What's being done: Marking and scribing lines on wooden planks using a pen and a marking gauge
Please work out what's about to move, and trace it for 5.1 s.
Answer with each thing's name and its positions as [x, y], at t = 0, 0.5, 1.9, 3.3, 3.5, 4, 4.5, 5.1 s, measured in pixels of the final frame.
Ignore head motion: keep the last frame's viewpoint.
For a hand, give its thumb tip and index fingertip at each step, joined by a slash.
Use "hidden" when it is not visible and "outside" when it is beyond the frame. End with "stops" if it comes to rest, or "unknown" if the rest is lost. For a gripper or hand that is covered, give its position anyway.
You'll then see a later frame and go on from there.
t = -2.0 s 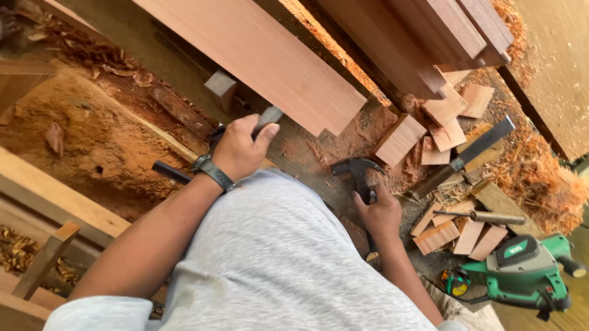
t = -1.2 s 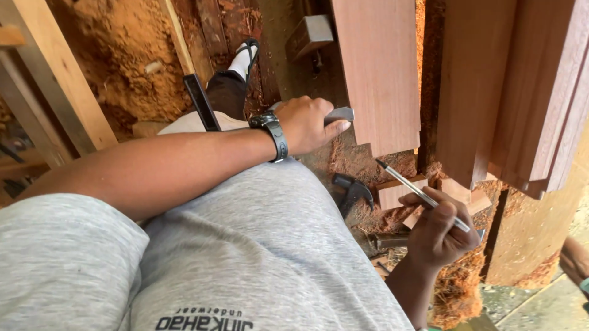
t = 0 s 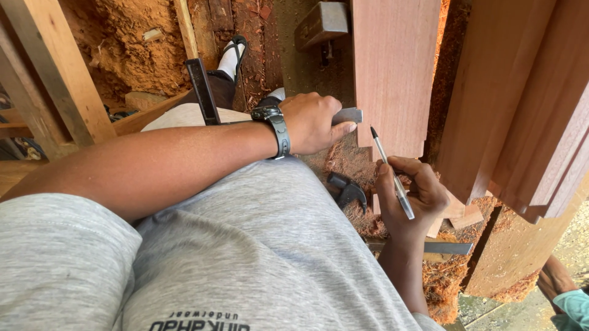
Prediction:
metal try square with black handle: [234, 122] [233, 121] [234, 121] [234, 120] [234, 121] [233, 121] [234, 120] [574, 61]
ballpoint pen: [392, 173] [389, 163] [391, 159] [391, 160] [390, 159] [397, 162] [388, 157] [370, 196]
left hand: [351, 122]/[332, 122] [351, 122]/[332, 122] [350, 122]/[333, 121] [351, 122]/[333, 121] [351, 124]/[333, 122] [352, 123]/[333, 121] [352, 122]/[334, 122] outside/[485, 126]
right hand: [386, 168]/[390, 165] [379, 161]/[384, 158] [381, 156]/[387, 153] [381, 155]/[387, 153] [381, 155]/[386, 153] [388, 156]/[390, 154] [376, 151]/[381, 153] [347, 194]/[366, 145]

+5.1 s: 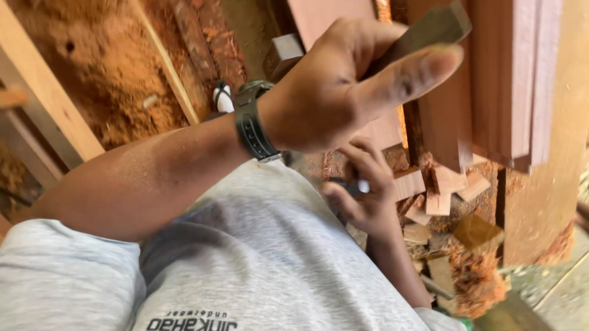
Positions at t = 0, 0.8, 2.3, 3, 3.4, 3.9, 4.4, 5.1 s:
metal try square with black handle: [414, 41] [435, 214] [398, 211] stops
ballpoint pen: [354, 186] [395, 224] [360, 220] stops
wooden marking gauge: [287, 53] [287, 53] [287, 53] [277, 131] [314, 143] [325, 133] [329, 127] [314, 134]
left hand: [439, 75]/[382, 102] outside outside outside [338, 82]/[350, 112] [348, 80]/[343, 120] [342, 84]/[336, 117] [325, 92]/[361, 113]
right hand: [325, 188]/[334, 143] [390, 213]/[389, 224] [272, 77]/[257, 49] [281, 125]/[276, 108] [327, 121]/[310, 152] [314, 124]/[318, 152] [319, 113]/[322, 146] [289, 115]/[312, 148]

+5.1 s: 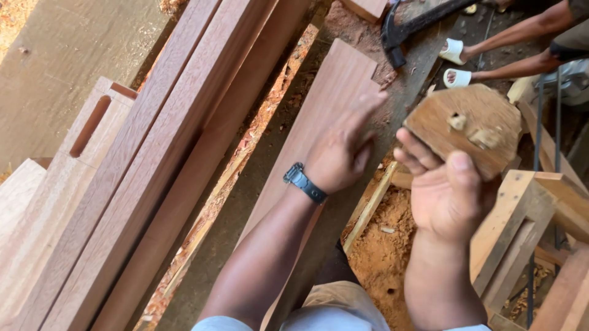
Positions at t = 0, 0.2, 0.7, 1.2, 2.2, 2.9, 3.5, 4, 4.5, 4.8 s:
wooden marking gauge: [463, 129] [452, 136] [437, 139] [436, 137] [428, 128] [435, 110] [418, 116] [402, 140] [403, 151] [488, 31]
left hand: [372, 136]/[382, 97] [397, 148]/[411, 123] [400, 154]/[411, 144] [401, 148]/[409, 148] [406, 147]/[406, 150] [397, 153]/[396, 144] [417, 159]/[405, 135] [421, 169]/[391, 111] [420, 169]/[393, 109] [416, 157]/[391, 98]
right hand: [453, 158]/[468, 120] [458, 164]/[444, 120] [449, 169]/[424, 142] [449, 163]/[424, 149] [434, 177]/[438, 154] [416, 158]/[418, 149] [412, 161]/[425, 146] [434, 182]/[473, 168] [400, 190]/[428, 158] [455, 100]/[479, 70]

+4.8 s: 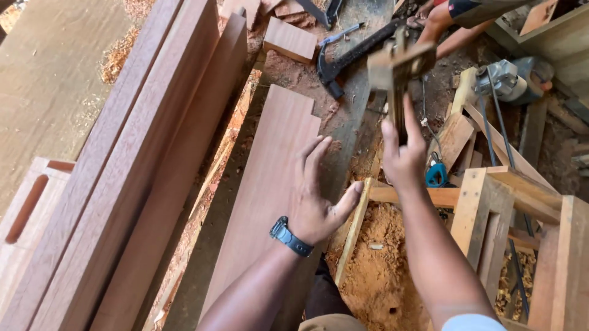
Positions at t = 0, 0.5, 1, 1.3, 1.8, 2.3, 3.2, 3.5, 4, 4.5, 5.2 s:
wooden marking gauge: [401, 64] [361, 50] [349, 177] [372, 202] [361, 150] [335, 142] [431, 111] [405, 109] [401, 134] [342, 145] [370, 154]
left hand: [361, 185]/[329, 136] [353, 177]/[330, 143] [369, 206]/[341, 147] [368, 226]/[364, 174] [308, 209]/[260, 146] [309, 208]/[262, 144] [308, 211]/[261, 145] [309, 212]/[264, 146] [306, 208]/[262, 144] [311, 207]/[263, 143] [310, 214]/[269, 152]
right hand: [390, 124]/[405, 97] [364, 100]/[364, 85] [376, 198]/[397, 171] [419, 208]/[375, 172] [364, 160]/[375, 134] [342, 155]/[355, 129] [438, 121]/[412, 99] [418, 118]/[387, 107] [403, 151]/[399, 123] [340, 156]/[354, 139] [359, 168]/[372, 154]

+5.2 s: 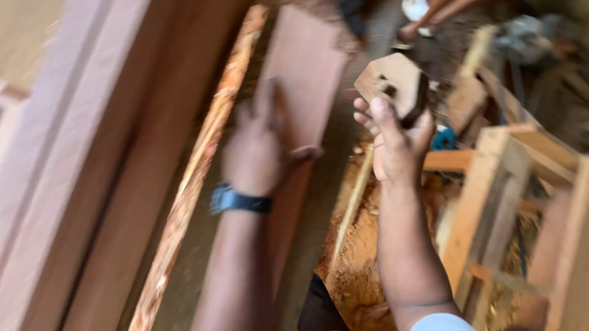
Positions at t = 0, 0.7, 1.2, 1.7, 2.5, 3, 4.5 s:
wooden marking gauge: [392, 85] outside [533, 119] [354, 80] [482, 99] outside [342, 83]
left hand: [318, 159]/[270, 80] [324, 155]/[270, 75] [317, 161]/[270, 85] [322, 155]/[262, 75] [315, 162]/[265, 78] [321, 154]/[273, 74] [312, 153]/[254, 71]
right hand: [378, 102]/[393, 87] outside [571, 139]/[533, 109] [362, 92]/[373, 71] [470, 114]/[476, 109] outside [350, 93]/[352, 75]

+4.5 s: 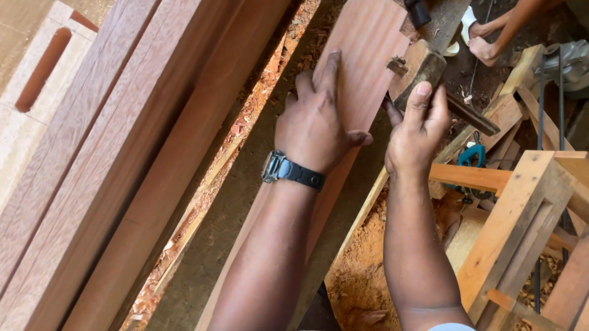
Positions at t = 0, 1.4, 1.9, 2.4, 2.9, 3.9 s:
wooden marking gauge: [417, 75] outside outside [441, 95] [421, 82] [419, 83]
left hand: [370, 142]/[332, 47] [381, 147]/[344, 57] [372, 150]/[343, 60] [369, 151]/[332, 57] [374, 151]/[335, 56] [375, 150]/[336, 58]
right hand: [427, 86]/[428, 69] outside outside [450, 105]/[450, 82] [437, 83]/[434, 63] [437, 85]/[434, 66]

